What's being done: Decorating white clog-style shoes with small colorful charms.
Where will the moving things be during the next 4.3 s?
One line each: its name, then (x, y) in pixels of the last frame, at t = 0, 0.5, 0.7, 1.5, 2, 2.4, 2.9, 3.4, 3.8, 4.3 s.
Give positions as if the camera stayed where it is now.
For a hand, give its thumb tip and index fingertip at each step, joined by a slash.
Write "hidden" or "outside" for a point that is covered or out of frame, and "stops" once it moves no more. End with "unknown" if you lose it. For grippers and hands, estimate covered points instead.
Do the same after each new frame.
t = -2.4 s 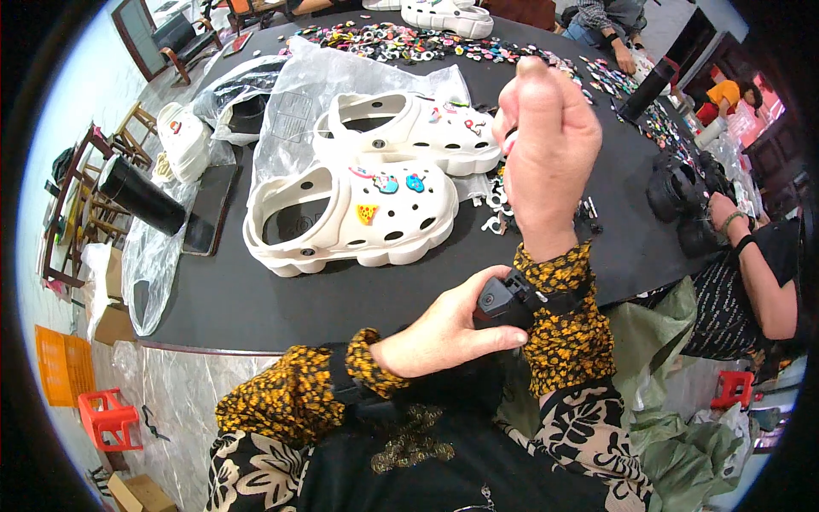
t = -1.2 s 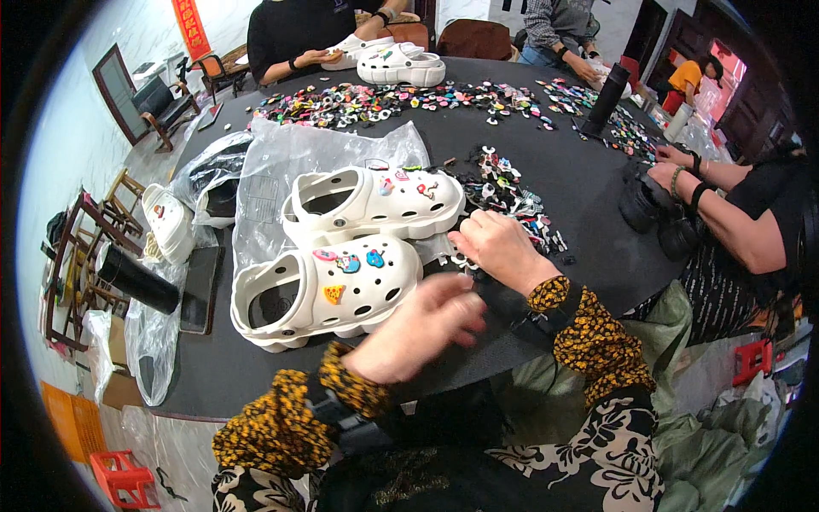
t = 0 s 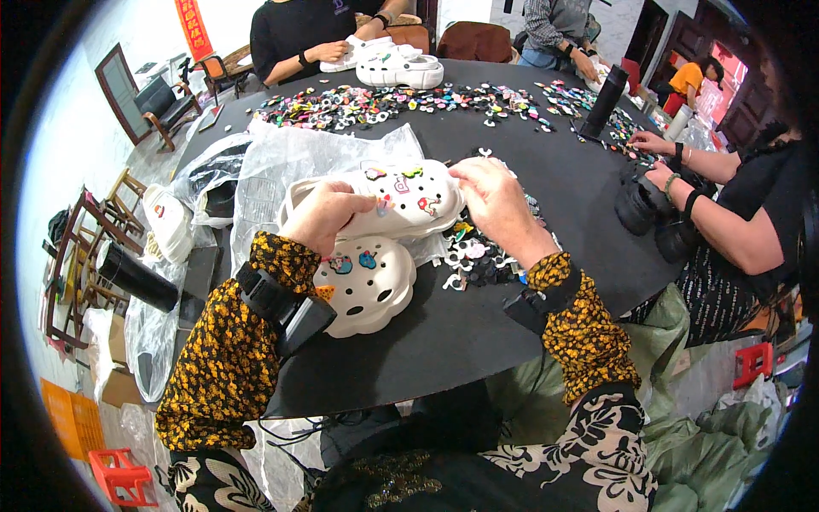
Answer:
white clog with green and red charms: (381, 201) (379, 200) (380, 201) (392, 202) (386, 198) (396, 197) (398, 195) (390, 190) (404, 200) (432, 213)
left hand: (381, 201)/(369, 212) (377, 199)/(368, 213) (377, 200)/(369, 215) (386, 212)/(389, 210) (386, 217)/(391, 217) (394, 219)/(395, 226) (393, 218)/(398, 222) (395, 189)/(405, 193) (422, 192)/(434, 186) (434, 187)/(446, 187)
right hand: (465, 184)/(454, 175) (427, 226)/(417, 202) (426, 219)/(419, 199) (430, 156)/(423, 148) (387, 195)/(376, 168) (390, 178)/(386, 158) (390, 178)/(385, 162) (399, 179)/(398, 157) (413, 187)/(415, 162) (447, 168)/(445, 147)

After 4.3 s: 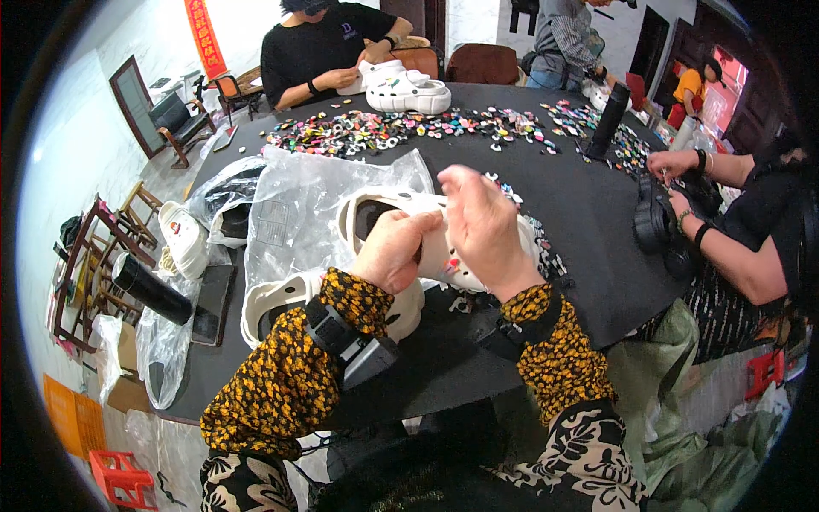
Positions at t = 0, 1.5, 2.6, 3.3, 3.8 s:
white clog with green and red charms: (435, 238) (461, 244) (471, 242) (463, 240) (453, 245)
left hand: (436, 213)/(448, 213) (437, 237)/(442, 237) (430, 219)/(441, 226) (437, 217)/(443, 221) (439, 224)/(437, 229)
right hand: (447, 196)/(445, 176) (439, 243)/(437, 224) (432, 228)/(438, 218) (437, 234)/(441, 214) (546, 183)/(546, 179)

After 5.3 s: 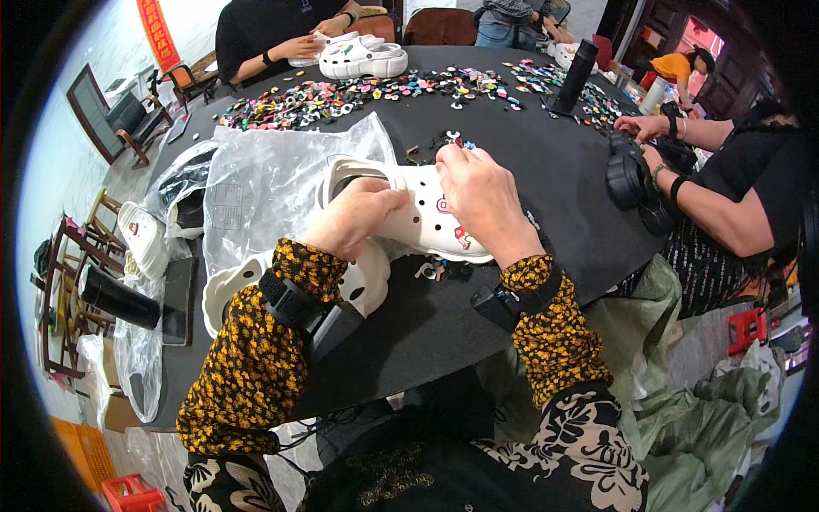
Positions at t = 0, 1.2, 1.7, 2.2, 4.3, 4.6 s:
left hand: (405, 194)/(407, 202) (403, 189)/(406, 195) (404, 189)/(408, 197) (408, 192)/(409, 203) (209, 197)/(236, 197) (76, 422)/(91, 438)
right hand: (440, 166)/(444, 163) (465, 198)/(473, 179) (430, 210)/(433, 178) (425, 190)/(425, 183) (528, 180)/(529, 180) (495, 169)/(492, 167)

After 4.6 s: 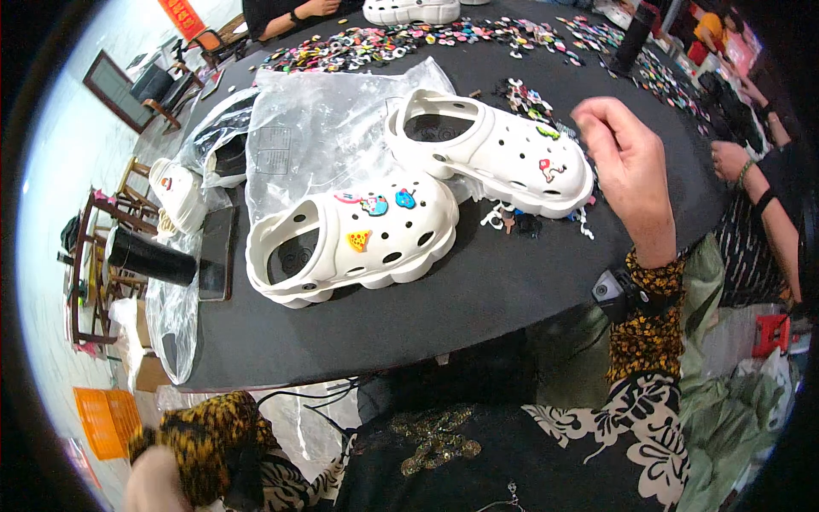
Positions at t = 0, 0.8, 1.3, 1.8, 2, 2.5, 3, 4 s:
white clog with pizza and blue charms: (353, 236) (353, 236) (353, 236) (353, 236) (343, 239) (339, 249) (348, 248) (349, 247)
left hand: (96, 406)/(113, 422) (106, 375)/(105, 386) (127, 379)/(121, 385) (206, 295)/(236, 295) (297, 215)/(308, 215) (344, 197)/(374, 205) (345, 202)/(368, 219) (348, 205)/(366, 209)
right hand: (585, 120)/(580, 118) (354, 179)/(351, 175) (366, 183)/(354, 175) (332, 201)/(320, 187) (345, 189)/(335, 174) (348, 191)/(338, 173) (346, 206)/(334, 178) (347, 201)/(330, 179)

